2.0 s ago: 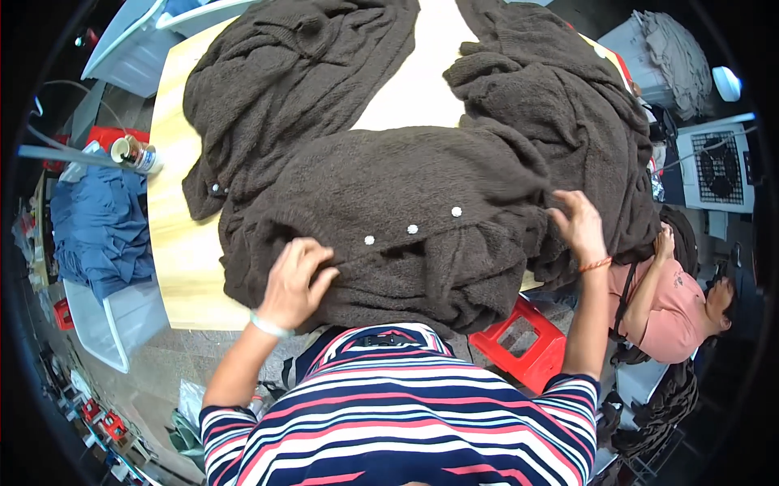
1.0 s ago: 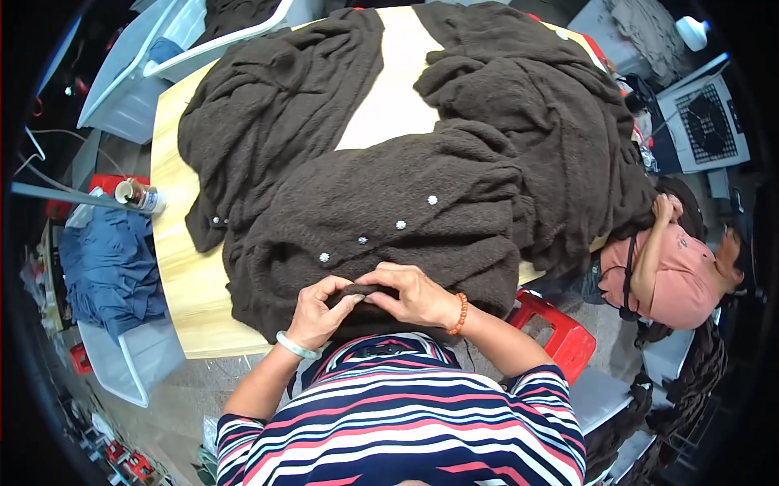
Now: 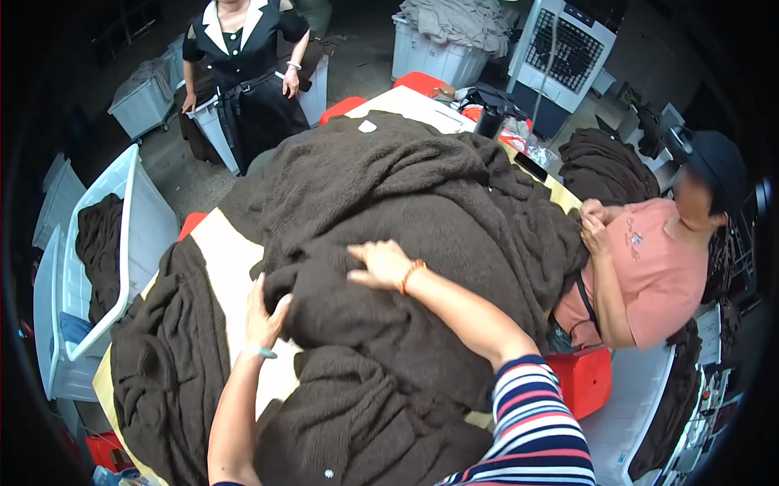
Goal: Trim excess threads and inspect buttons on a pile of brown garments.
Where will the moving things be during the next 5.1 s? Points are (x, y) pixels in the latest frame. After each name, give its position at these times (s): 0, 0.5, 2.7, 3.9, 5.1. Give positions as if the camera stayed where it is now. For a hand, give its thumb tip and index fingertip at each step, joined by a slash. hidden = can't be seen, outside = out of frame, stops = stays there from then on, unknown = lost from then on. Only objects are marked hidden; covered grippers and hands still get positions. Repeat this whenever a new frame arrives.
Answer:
brown knit cardigan with silver buttons: (359, 425) (359, 425) (359, 425) (359, 425) (337, 443)
bundle of brown knit garments with white tag: (353, 176) (353, 190) (98, 371) (185, 371) (164, 442)
left hand: (294, 303)/(267, 276) (322, 262)/(303, 252) (82, 377)/(86, 367) (155, 377)/(141, 356) outside
right hand: (353, 276)/(354, 246) (396, 170)/(405, 140) (103, 376)/(78, 346) (407, 220)/(422, 207) (339, 473)/(340, 471)

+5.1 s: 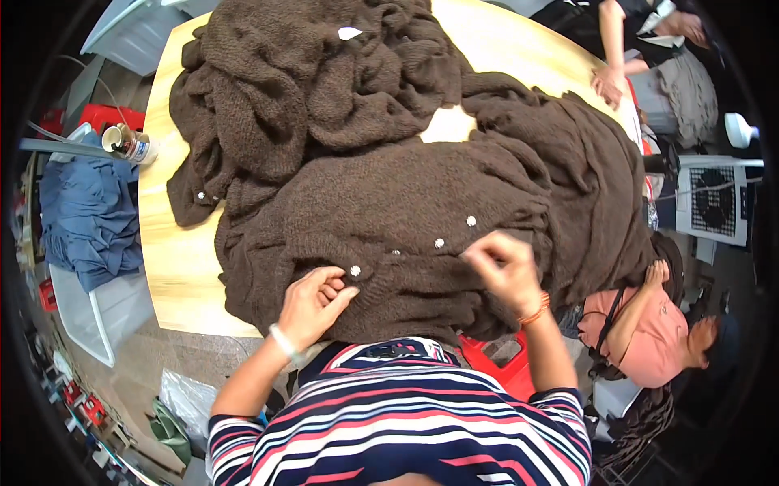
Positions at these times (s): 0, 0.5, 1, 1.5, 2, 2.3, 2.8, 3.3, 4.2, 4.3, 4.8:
brown knit cardigan with silver buttons: (383, 231) (439, 254) (427, 253) (413, 244) (428, 248) (429, 254) (425, 253) (451, 259) (418, 248) (420, 246) (416, 242)
left hand: (345, 283)/(338, 270) (378, 302)/(375, 289) (378, 312)/(378, 311) (371, 254)/(364, 256) (360, 289)/(364, 304) (368, 297)/(364, 316) (362, 322)/(362, 314) (348, 294)/(344, 306) (366, 314)/(371, 296) (365, 306)/(371, 293) (366, 294)/(369, 291)
right hand: (483, 241)/(483, 241) (393, 298)/(392, 291) (403, 318)/(398, 312) (387, 313)/(385, 301) (379, 314)/(379, 303) (387, 315)/(384, 297) (386, 317)/(382, 301) (371, 315)/(370, 307) (380, 306)/(383, 290) (381, 305)/(384, 290) (389, 304)/(384, 291)

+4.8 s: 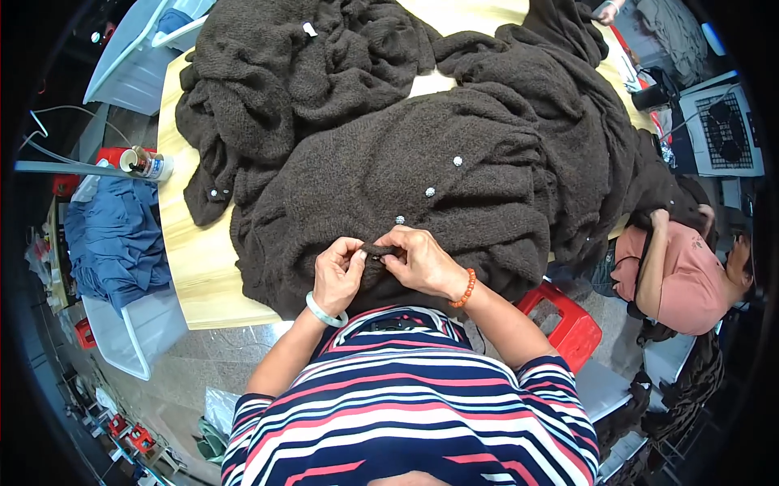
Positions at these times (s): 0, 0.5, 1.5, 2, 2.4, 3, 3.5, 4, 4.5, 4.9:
brown knit cardigan with silver buttons: (402, 188) (399, 187) (410, 185) (419, 192) (420, 189) (420, 187) (420, 186) (424, 182) (419, 184) (418, 187)
left hand: (364, 251)/(367, 248) (364, 251)/(366, 248) (380, 253)/(387, 236) (399, 223)/(396, 225) (395, 228)/(396, 228) (384, 237)/(387, 232) (390, 228)/(388, 225) (395, 227)/(393, 232) (392, 243)/(395, 232) (387, 239)/(388, 236)
right hand: (387, 256)/(380, 243) (384, 262)/(379, 258) (405, 258)/(403, 251) (404, 245)/(406, 234) (403, 241)/(406, 226) (399, 248)/(401, 238) (405, 257)/(405, 248) (409, 241)/(408, 224) (407, 246)/(409, 234) (409, 249)/(405, 237)

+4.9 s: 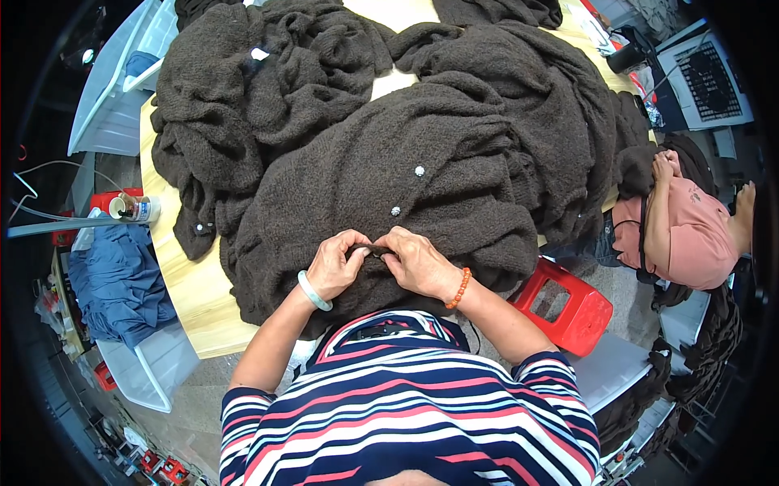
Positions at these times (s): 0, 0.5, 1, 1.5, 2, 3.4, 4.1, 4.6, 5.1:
brown knit cardigan with silver buttons: (387, 194) (388, 194) (388, 197) (388, 198) (389, 197) (384, 198) (387, 196) (390, 195) (372, 184)
left hand: (364, 251)/(365, 247) (365, 252)/(367, 248) (364, 255)/(366, 251) (361, 251)/(364, 248) (363, 255)/(365, 251) (373, 275)/(366, 271) (363, 262)/(366, 253) (376, 238)/(373, 240) (381, 242)/(384, 242)

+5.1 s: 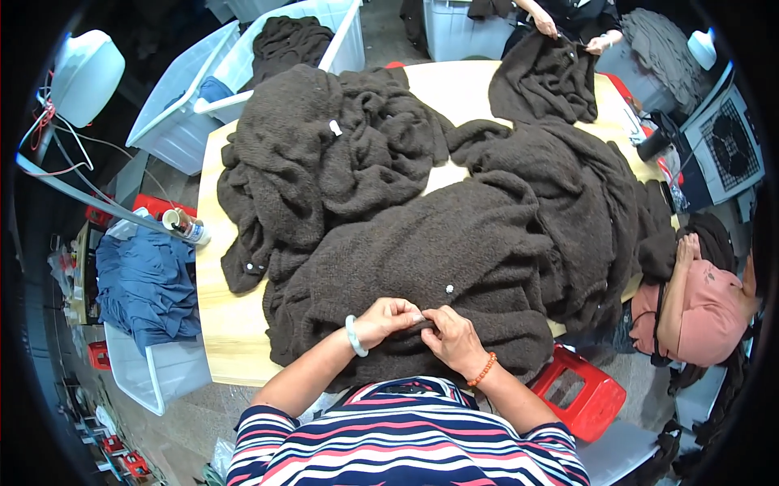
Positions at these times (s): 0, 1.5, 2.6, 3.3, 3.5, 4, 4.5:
brown knit cardigan with silver buttons: (420, 267) (432, 286) (434, 280) (435, 269) (419, 270) (417, 278) (435, 277)
left hand: (420, 319)/(422, 319) (407, 336)/(409, 331) (424, 346)/(417, 341) (439, 300)/(439, 294) (447, 306)/(442, 299) (448, 310)/(450, 311) (432, 318)/(437, 314)
right hand: (426, 329)/(426, 313) (428, 341)/(424, 337) (437, 339)/(436, 338) (444, 332)/(445, 323) (454, 323)/(454, 316) (457, 323)/(456, 310) (453, 327)/(448, 317)

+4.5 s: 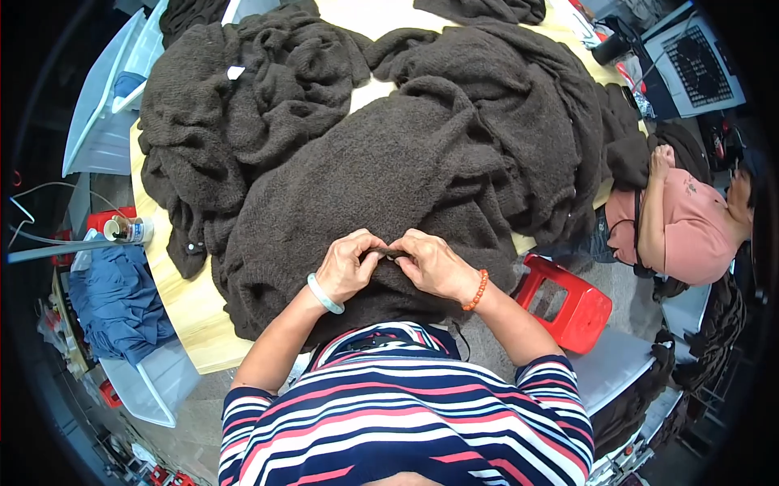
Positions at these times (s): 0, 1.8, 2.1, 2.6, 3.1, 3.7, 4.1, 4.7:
brown knit cardigan with silver buttons: (371, 207) (451, 268) (303, 98) (163, 168) stops
brown knit cardigan: hidden (240, 274) (240, 274) (240, 274) (229, 276) (265, 257) (282, 286) (306, 262)
left hand: (376, 254)/(381, 248) (483, 315)/(496, 267) outside (259, 282)/(236, 266) (236, 287)/(236, 284) (308, 338)/(287, 314) (269, 384)/(272, 375) (276, 328)/(274, 317)
right hand: (402, 260)/(395, 249) (446, 268)/(421, 212) (478, 136)/(472, 91) (406, 210)/(390, 170) (497, 181)/(485, 170) (500, 130)/(484, 116) (603, 175)/(591, 148) (418, 210)/(404, 156)

